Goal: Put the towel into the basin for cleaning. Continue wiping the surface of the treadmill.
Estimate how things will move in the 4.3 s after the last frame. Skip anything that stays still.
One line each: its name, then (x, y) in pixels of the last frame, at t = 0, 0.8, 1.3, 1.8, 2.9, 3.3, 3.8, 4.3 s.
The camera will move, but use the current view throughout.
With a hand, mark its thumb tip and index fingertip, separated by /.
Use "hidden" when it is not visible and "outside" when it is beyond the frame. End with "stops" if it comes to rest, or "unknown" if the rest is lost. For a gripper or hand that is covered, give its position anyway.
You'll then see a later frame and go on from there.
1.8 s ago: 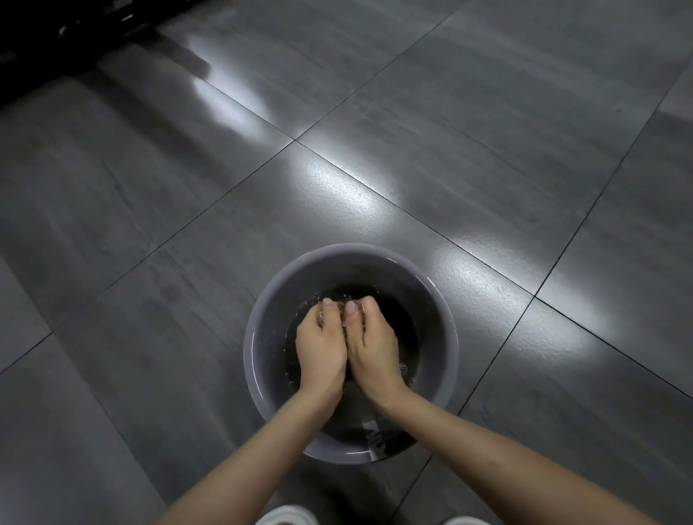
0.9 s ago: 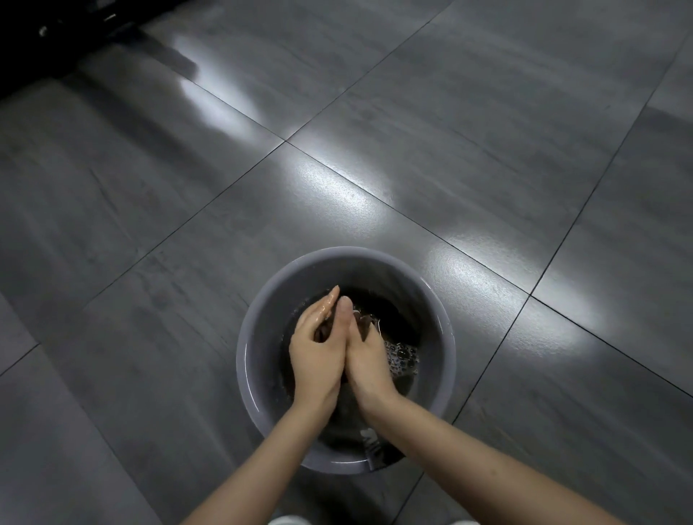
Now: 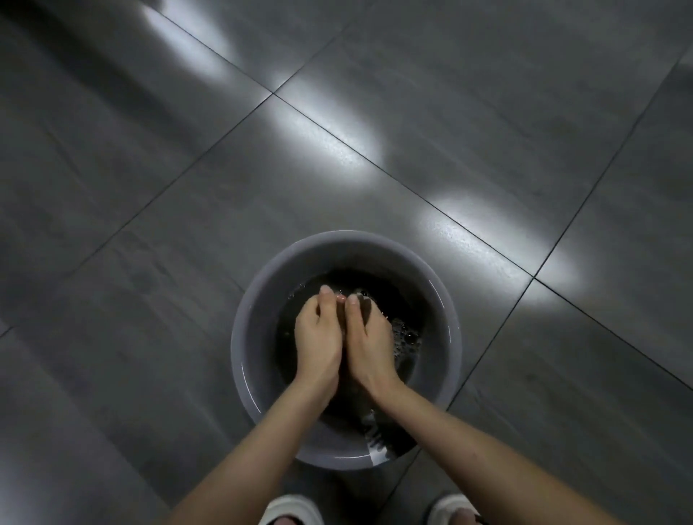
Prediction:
brown towel with white trim: (345, 310) (474, 335) hidden hidden hidden hidden hidden hidden
left hand: (325, 286)/(349, 301) (446, 442)/(414, 265) unknown
right hand: (351, 294)/(335, 311) (592, 258)/(505, 292) unknown

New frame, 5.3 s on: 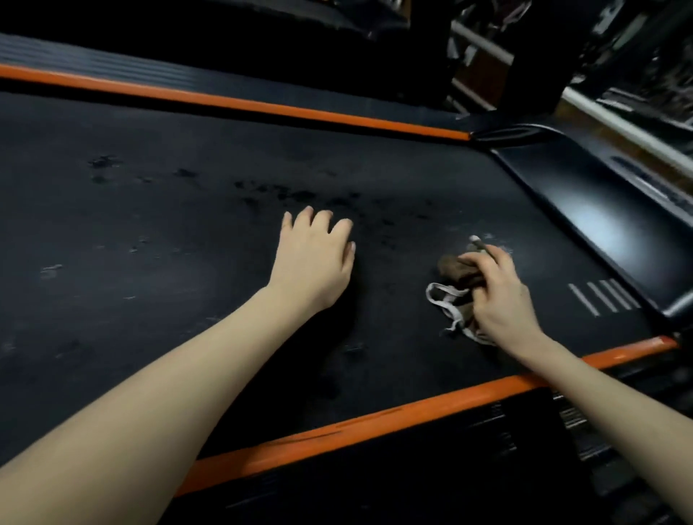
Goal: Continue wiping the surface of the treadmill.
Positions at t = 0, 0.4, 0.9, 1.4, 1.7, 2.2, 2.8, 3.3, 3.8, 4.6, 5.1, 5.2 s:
brown towel with white trim: (466, 287) (566, 271) (569, 280) (583, 290) (561, 256) (540, 234) (517, 206) (504, 190) (485, 176) (478, 177) (478, 159) (471, 157)
left hand: (347, 242)/(340, 228) (454, 258)/(446, 236) (455, 266)/(447, 238) (475, 261)/(446, 238) (457, 237)/(448, 215) (448, 219)/(437, 198) (457, 215)/(437, 197) (438, 193)/(424, 183) (436, 189)/(418, 180) stops
right hand: (480, 289)/(461, 259) (569, 274)/(563, 254) (559, 280)/(560, 261) (572, 306)/(571, 286) (558, 255)/(562, 242) (525, 230)/(533, 223) (506, 209)/(513, 205) (495, 193)/(501, 188) (478, 180)/(485, 176) (474, 186)/(475, 179) (472, 163)/(476, 155) (463, 158)/(472, 152)

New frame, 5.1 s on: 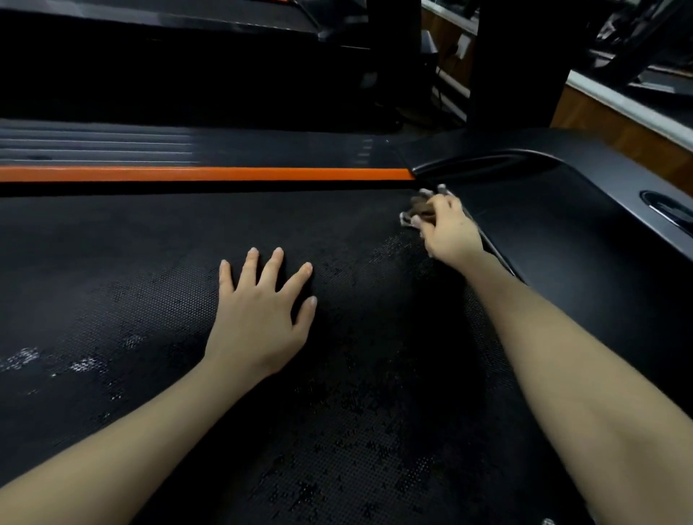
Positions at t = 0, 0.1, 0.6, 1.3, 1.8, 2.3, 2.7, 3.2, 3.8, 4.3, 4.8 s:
brown towel with white trim: (424, 210) (414, 207) (398, 192) (445, 223) (453, 234) (540, 375) (460, 500) outside (593, 463) (482, 442) outside
left hand: (314, 296)/(306, 267) (315, 297)/(306, 267) (313, 297)/(303, 270) (311, 296)/(304, 266) (311, 296)/(302, 265) (310, 295)/(303, 262) (329, 396)/(323, 334) (324, 398)/(319, 335) (325, 391)/(319, 336) (258, 413)/(248, 351) (258, 404)/(250, 344)
right hand: (413, 218)/(424, 202) (400, 211)/(417, 198) (377, 193)/(394, 185) (459, 238)/(452, 223) (449, 250)/(454, 234) (541, 407)/(539, 381) outside outside (568, 465)/(564, 450) (459, 446)/(460, 415) outside

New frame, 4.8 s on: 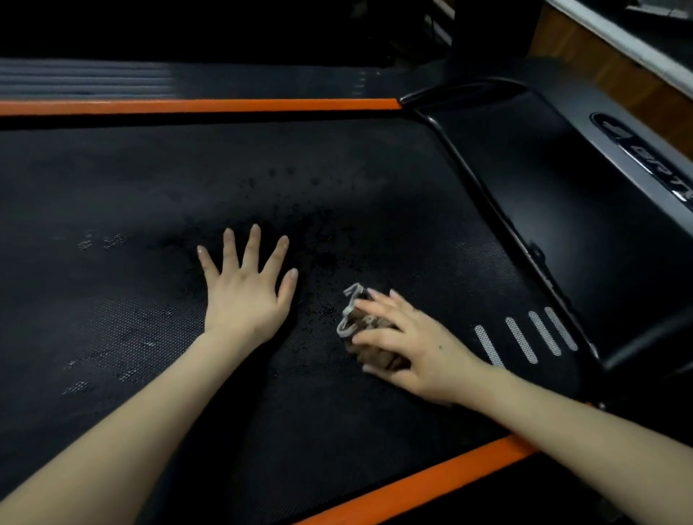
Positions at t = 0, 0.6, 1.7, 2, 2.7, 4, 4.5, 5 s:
brown towel with white trim: (370, 333) (370, 259) (366, 183) (351, 200) (378, 166) (330, 143) (309, 191) (284, 273)
left hand: (292, 265)/(281, 233) (294, 270)/(282, 236) (285, 223)/(278, 198) (283, 223)/(278, 201) (277, 197)/(268, 171) (257, 190)/(253, 167) (256, 191)/(252, 165) (252, 199)/(248, 178)
right hand: (361, 365)/(350, 337) (343, 267)/(343, 246) (358, 175)/(361, 175) (341, 201)/(337, 192) (371, 160)/(371, 156) (328, 138)/(325, 127) (299, 195)/(300, 182) (262, 282)/(277, 275)

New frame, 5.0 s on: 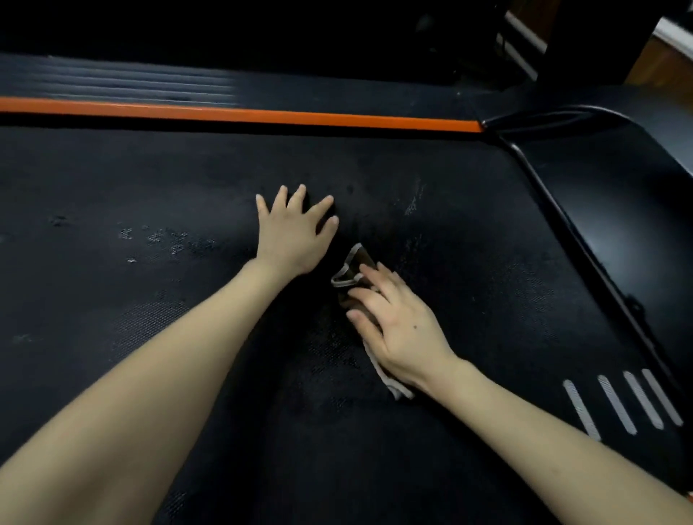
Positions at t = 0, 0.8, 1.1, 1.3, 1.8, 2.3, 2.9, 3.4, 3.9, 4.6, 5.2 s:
brown towel with white trim: (363, 298) (368, 360) (393, 400) (481, 391) (492, 408) (365, 365) (314, 295) (297, 326) (316, 220) (353, 195) (330, 184)
left hand: (332, 216)/(328, 193) (283, 309)/(276, 271) (281, 306)/(276, 266) (282, 306)/(276, 266) (282, 306)/(276, 266) (267, 305)/(264, 269) (253, 297)/(249, 257) (255, 260)/(253, 231) (254, 260)/(255, 229) (243, 237)/(242, 208) (242, 238)/(242, 204)
right hand: (345, 307)/(352, 297) (346, 372)/(357, 340) (374, 425)/(386, 377) (459, 396)/(473, 364) (485, 422)/(482, 374) (382, 398)/(371, 348) (303, 309)/(294, 287) (293, 365)/(279, 346) (308, 236)/(303, 215) (340, 184)/(337, 176) (319, 174)/(316, 164)

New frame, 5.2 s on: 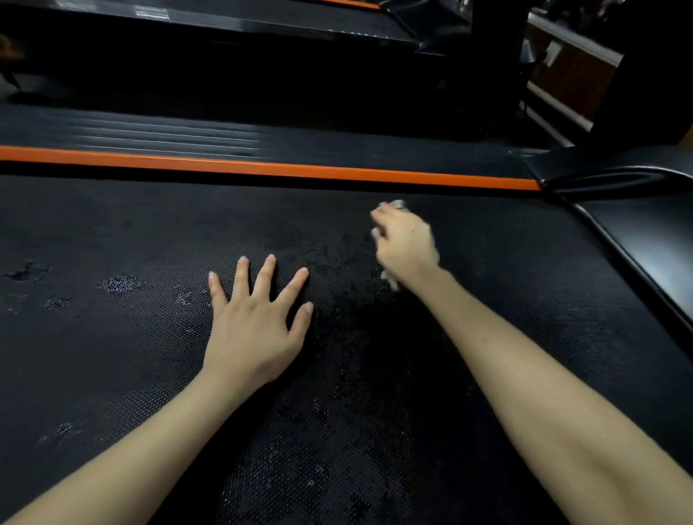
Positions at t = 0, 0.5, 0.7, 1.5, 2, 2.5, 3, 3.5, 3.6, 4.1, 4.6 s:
brown towel with white trim: (391, 240) (414, 224) (349, 223) (354, 335) (341, 379) (303, 504) outside outside outside outside (309, 395)
left hand: (310, 303)/(303, 263) (309, 301)/(304, 260) (308, 301)/(305, 262) (290, 294)/(283, 264) (282, 291)/(283, 261) (211, 460)/(229, 385) (211, 444)/(227, 382) (205, 434)/(228, 382) (207, 435)/(227, 380) (201, 416)/(221, 358) (207, 371)/(220, 327)
right hand: (381, 230)/(376, 219) (408, 205)/(406, 203) (333, 208)/(330, 198) (348, 394)/(329, 365) (329, 430)/(319, 391) outside/(280, 500) outside outside outside outside (257, 457)/(288, 386)

